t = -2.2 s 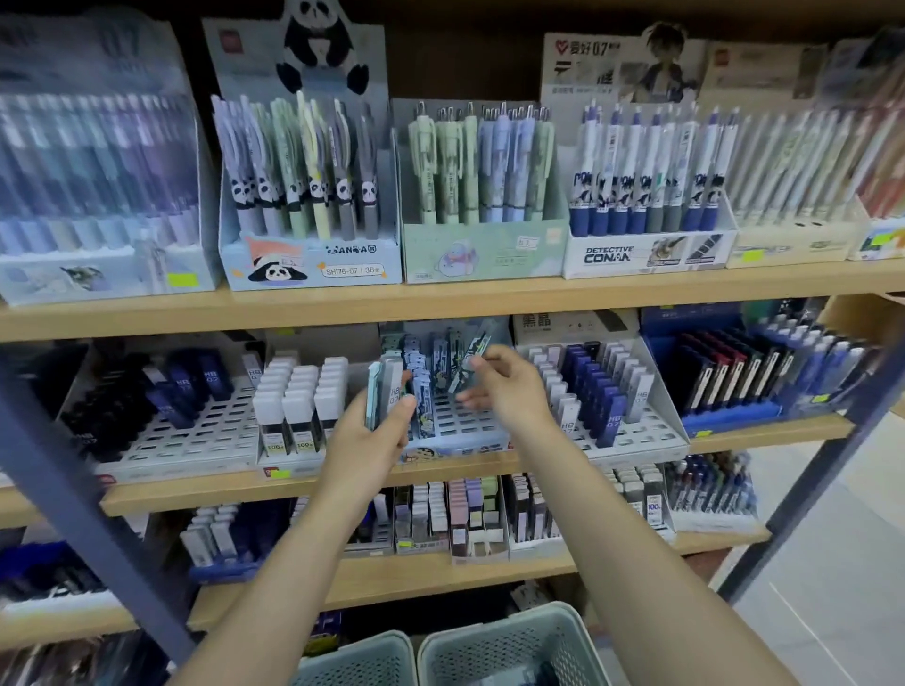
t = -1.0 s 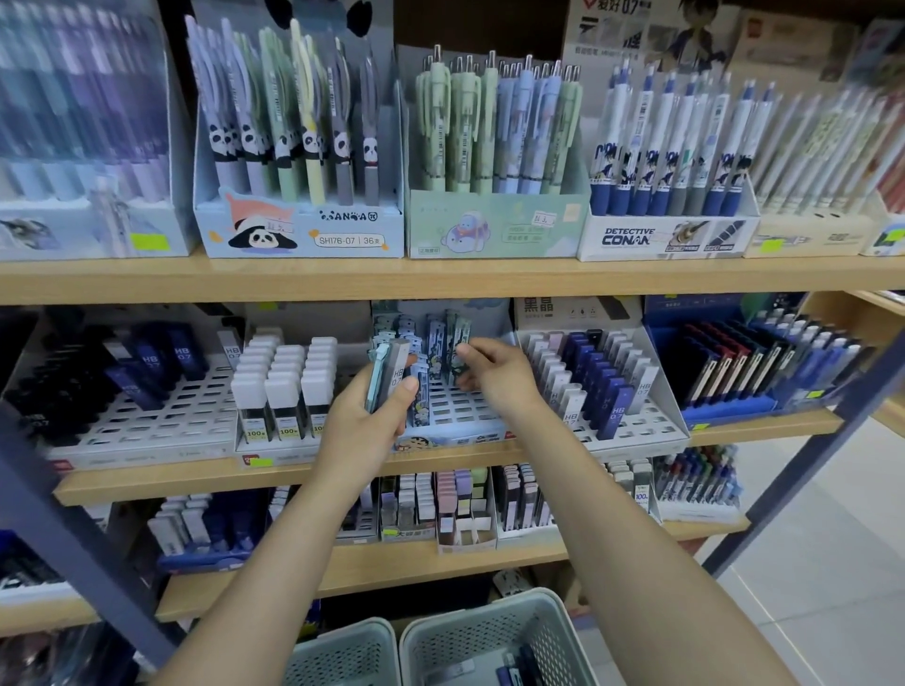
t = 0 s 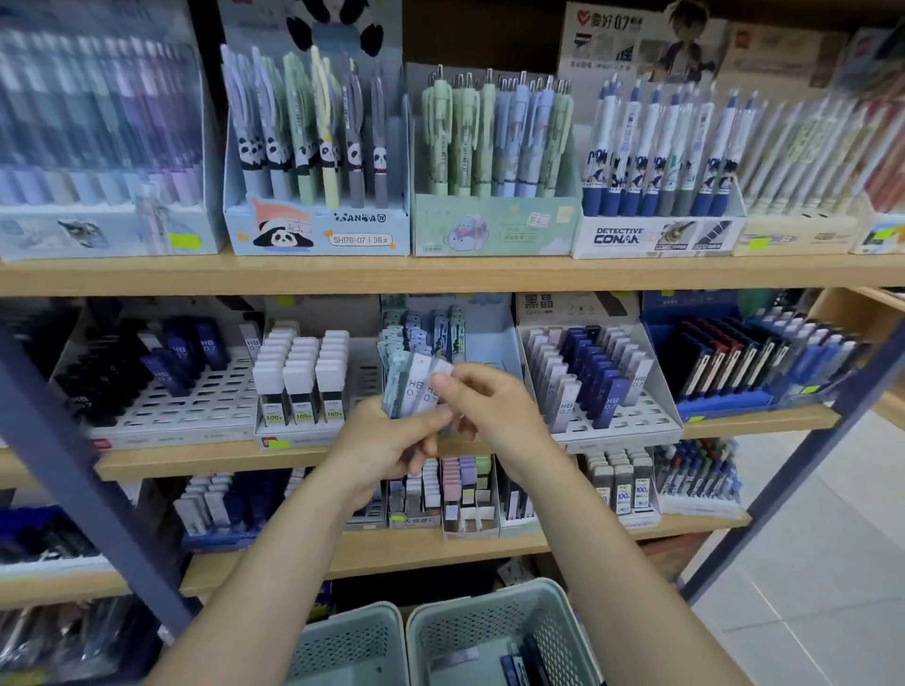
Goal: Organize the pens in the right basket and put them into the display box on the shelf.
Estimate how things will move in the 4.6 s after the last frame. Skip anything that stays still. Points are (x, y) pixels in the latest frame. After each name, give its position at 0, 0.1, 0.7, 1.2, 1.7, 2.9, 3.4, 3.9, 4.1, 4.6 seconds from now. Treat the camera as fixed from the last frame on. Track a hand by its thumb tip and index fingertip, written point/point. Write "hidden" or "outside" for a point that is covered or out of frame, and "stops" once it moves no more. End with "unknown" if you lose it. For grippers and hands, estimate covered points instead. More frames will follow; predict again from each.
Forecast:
white HB lead case: (433, 388) (446, 395) (593, 419) (657, 379) (644, 388) (664, 387) hidden hidden hidden hidden
white HB lead case: (414, 385) (426, 394) (514, 402) (563, 371) (564, 366) (694, 393) (671, 397) (661, 400) hidden hidden
teal cartoon lead case: (394, 383) (406, 393) (488, 405) (535, 371) (538, 366) (623, 417) (605, 440) (614, 433) (623, 424) (518, 398)
left hand: (447, 407)/(436, 425) (459, 412)/(448, 431) (530, 409)/(525, 436) (581, 380)/(582, 375) (580, 376)/(580, 372) (638, 420)/(627, 430) (625, 425)/(621, 437) (638, 425)/(630, 422) (644, 411)/(639, 415) (514, 427)/(512, 402)
right hand: (435, 377)/(439, 401) (443, 389)/(455, 410) (625, 396)/(604, 404) (685, 357)/(652, 371) (660, 361)/(638, 377) (731, 373)/(704, 375) (688, 374)/(666, 382) (679, 373)/(682, 381) (676, 375)/(658, 392) (522, 385)/(521, 410)

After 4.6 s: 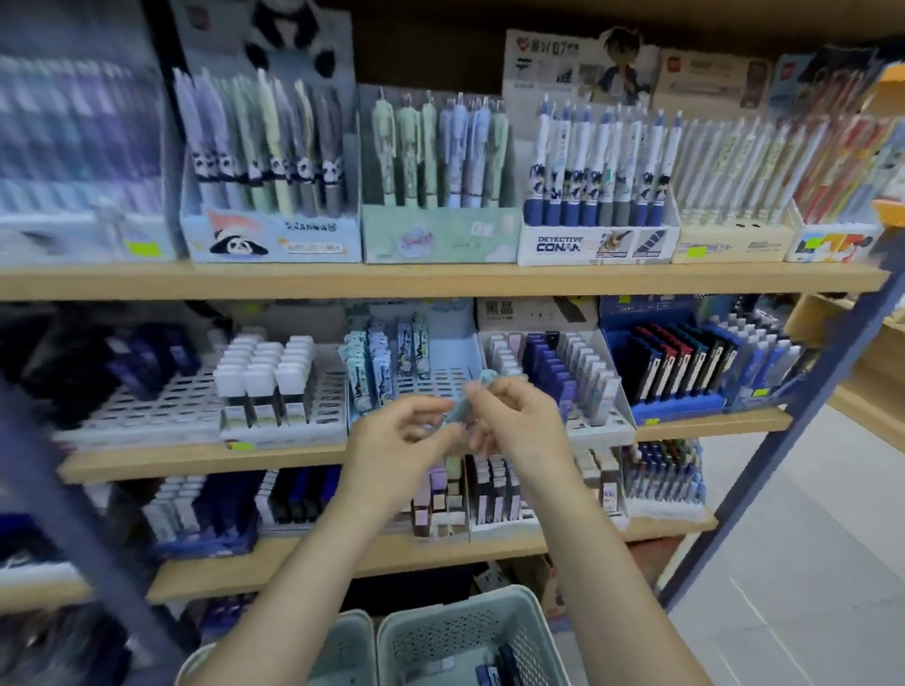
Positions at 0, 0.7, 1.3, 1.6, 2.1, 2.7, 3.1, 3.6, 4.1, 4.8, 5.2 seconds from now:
teal cartoon lead case: (468, 399) (432, 348) (427, 347) (418, 355) stops
blue HB lead case: hidden hidden hidden hidden hidden outside outside (484, 683) outside outside outside
left hand: (459, 425)/(458, 401) (401, 400)/(375, 334) (401, 405)/(377, 345) (400, 404)/(377, 344) (400, 404)/(377, 343) (413, 631)/(405, 614) outside/(389, 631) outside/(379, 637) stops
right hand: (468, 385)/(468, 410) (450, 322)/(443, 335) (433, 320)/(437, 337) (419, 338)/(418, 350) (429, 348)/(429, 347) (491, 583)/(494, 596) (479, 673)/(502, 655) (460, 675)/(502, 683) outside/(516, 668) outside/(510, 672) outside

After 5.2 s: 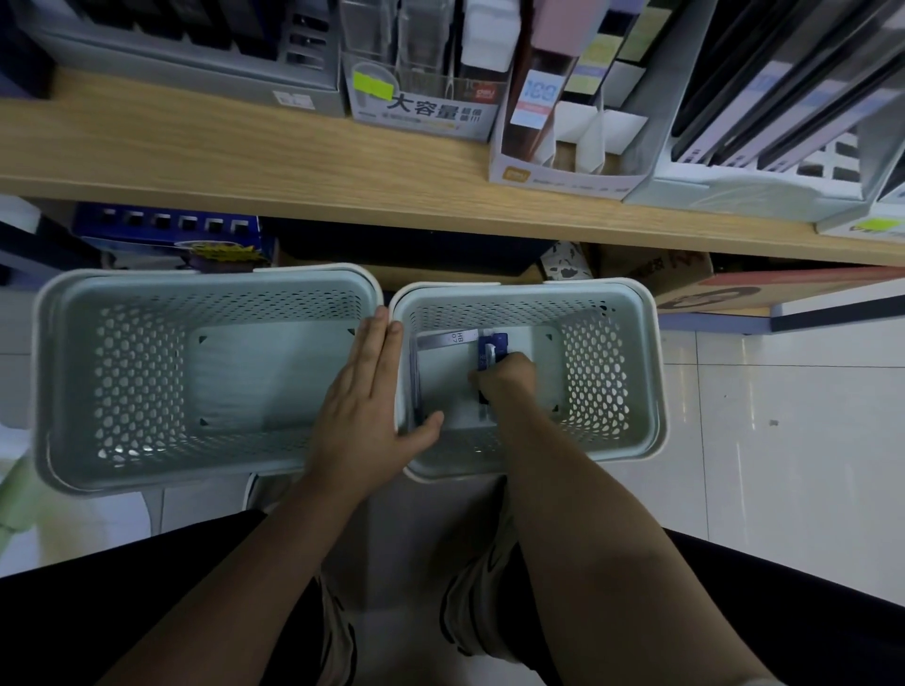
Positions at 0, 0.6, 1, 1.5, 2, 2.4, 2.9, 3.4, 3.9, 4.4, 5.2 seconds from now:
teal cartoon lead case: (491, 362) (498, 379) (563, 420) hidden hidden hidden hidden hidden hidden hidden hidden
blue HB lead case: (484, 365) (478, 366) (523, 375) hidden hidden hidden hidden hidden hidden hidden hidden
left hand: (438, 410)/(387, 320) (457, 420)/(394, 318) (576, 511)/(555, 340) unknown
right hand: (468, 375)/(487, 374) (461, 374)/(457, 372) (472, 404)/(443, 397) unknown

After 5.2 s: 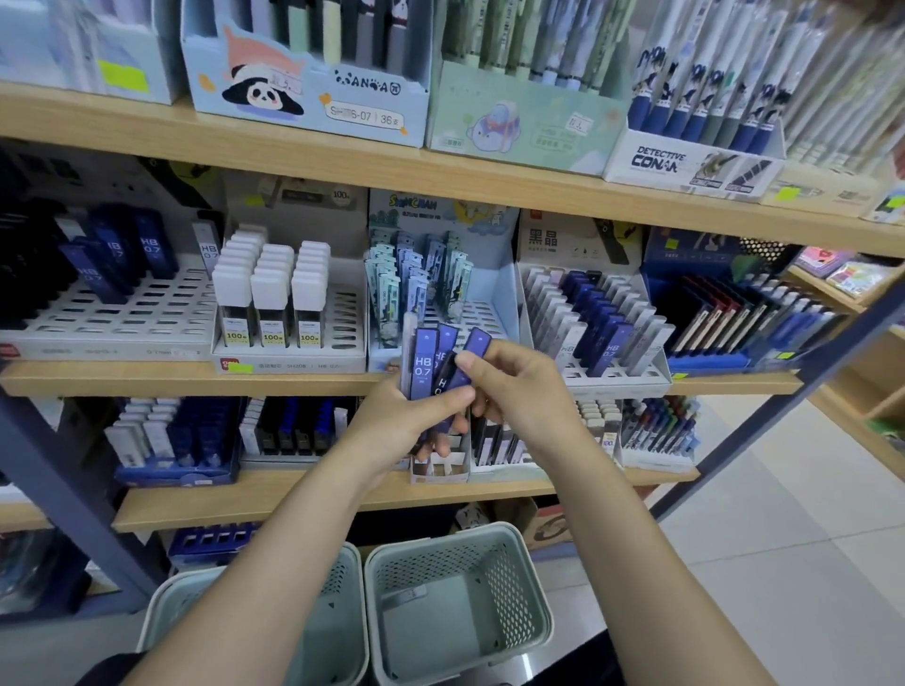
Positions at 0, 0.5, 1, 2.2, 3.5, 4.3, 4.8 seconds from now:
blue HB lead case: (468, 362) (610, 400) (503, 394) (117, 245) (52, 248) (52, 248) hidden
blue HB lead case: (443, 354) (515, 378) (420, 351) (17, 351) (73, 334) (43, 337) (81, 278)
blue HB lead case: (423, 365) (492, 389) (393, 368) outside (51, 359) (16, 365) (30, 368)
black HB lead case: (444, 379) (512, 423) (445, 388) (63, 369) (110, 318) (73, 310) (131, 259)
white HB lead case: (407, 354) (475, 380) (366, 355) outside (24, 358) outside (2, 363)
left hand: (466, 388)/(462, 400) (530, 419)/(527, 448) (455, 379)/(460, 379) (57, 358)/(73, 362) (98, 351)/(116, 352) (54, 364)/(71, 361) (45, 358)/(67, 380)
right hand: (460, 357)/(469, 382) (606, 370)/(604, 391) (499, 353)/(492, 367) (128, 220)/(123, 228) (109, 270)/(113, 298) (12, 316)/(43, 330) (74, 247)/(91, 255)

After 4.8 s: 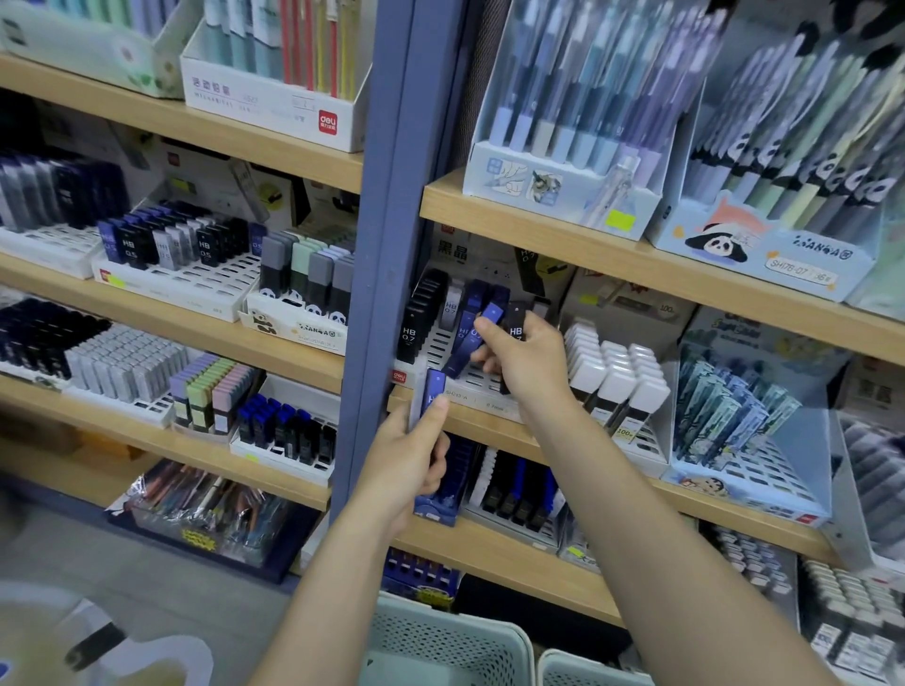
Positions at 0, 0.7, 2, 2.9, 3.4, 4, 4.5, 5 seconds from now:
blue HB lead case: (472, 339) (473, 331) (488, 329) hidden hidden hidden hidden hidden
blue HB lead case: (431, 400) (444, 394) (467, 397) (473, 332) (465, 336) (461, 346) stops
black HB lead case: (513, 334) (511, 318) (523, 386) (511, 325) (493, 318) (494, 385) (710, 471) outside
white HB lead case: (417, 392) (426, 389) (411, 386) (413, 393) (414, 390) (454, 397) (644, 473) outside
light blue cartoon lead case: hidden hidden (433, 389) (440, 389) (441, 387) (529, 422) (620, 458) outside
left hand: (445, 396)/(447, 416) (455, 401)/(452, 416) (455, 391)/(454, 400) (446, 395)/(462, 398) (444, 390)/(463, 399) (467, 411)/(469, 401) (630, 486)/(635, 495) outside
right hand: (481, 317)/(486, 324) (481, 314)/(484, 311) (479, 368)/(487, 391) (478, 316)/(482, 333) (467, 318)/(489, 337) (435, 390)/(466, 408) (652, 439)/(644, 444) outside

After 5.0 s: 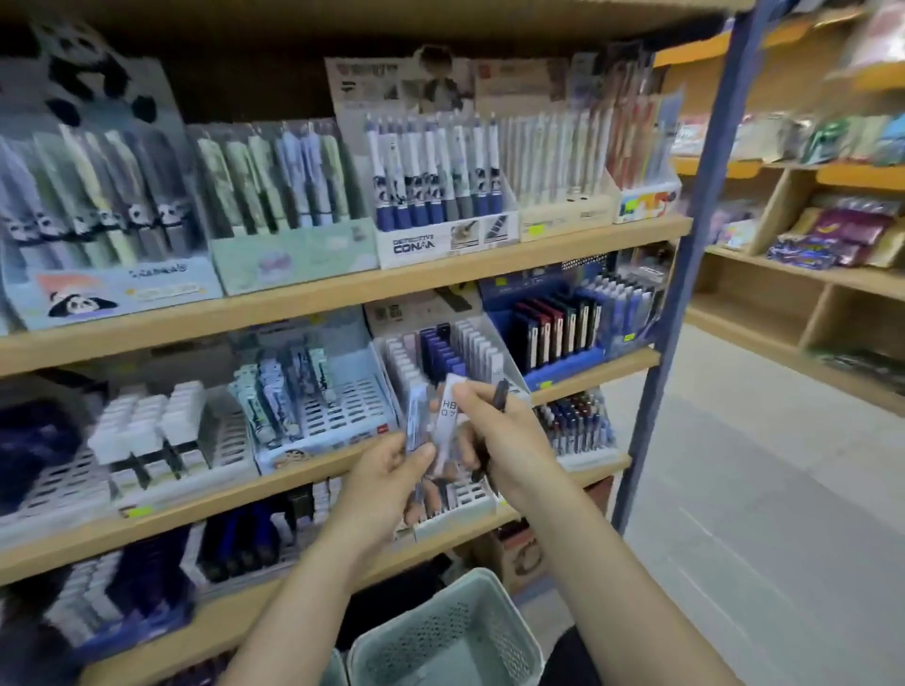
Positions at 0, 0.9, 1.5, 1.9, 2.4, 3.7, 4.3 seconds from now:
black HB lead case: (496, 406) (413, 405) (67, 457) (19, 454) outside outside (54, 488)
white HB lead case: (447, 421) (357, 432) outside outside outside outside outside
light blue cartoon lead case: (416, 420) (334, 441) outside outside outside outside outside
left hand: (428, 445)/(441, 446) (353, 459)/(361, 463) (21, 535)/(34, 536) outside outside outside outside
right hand: (454, 390)/(437, 405) (375, 397)/(365, 406) (4, 462)/(8, 475) outside outside outside outside/(19, 477)

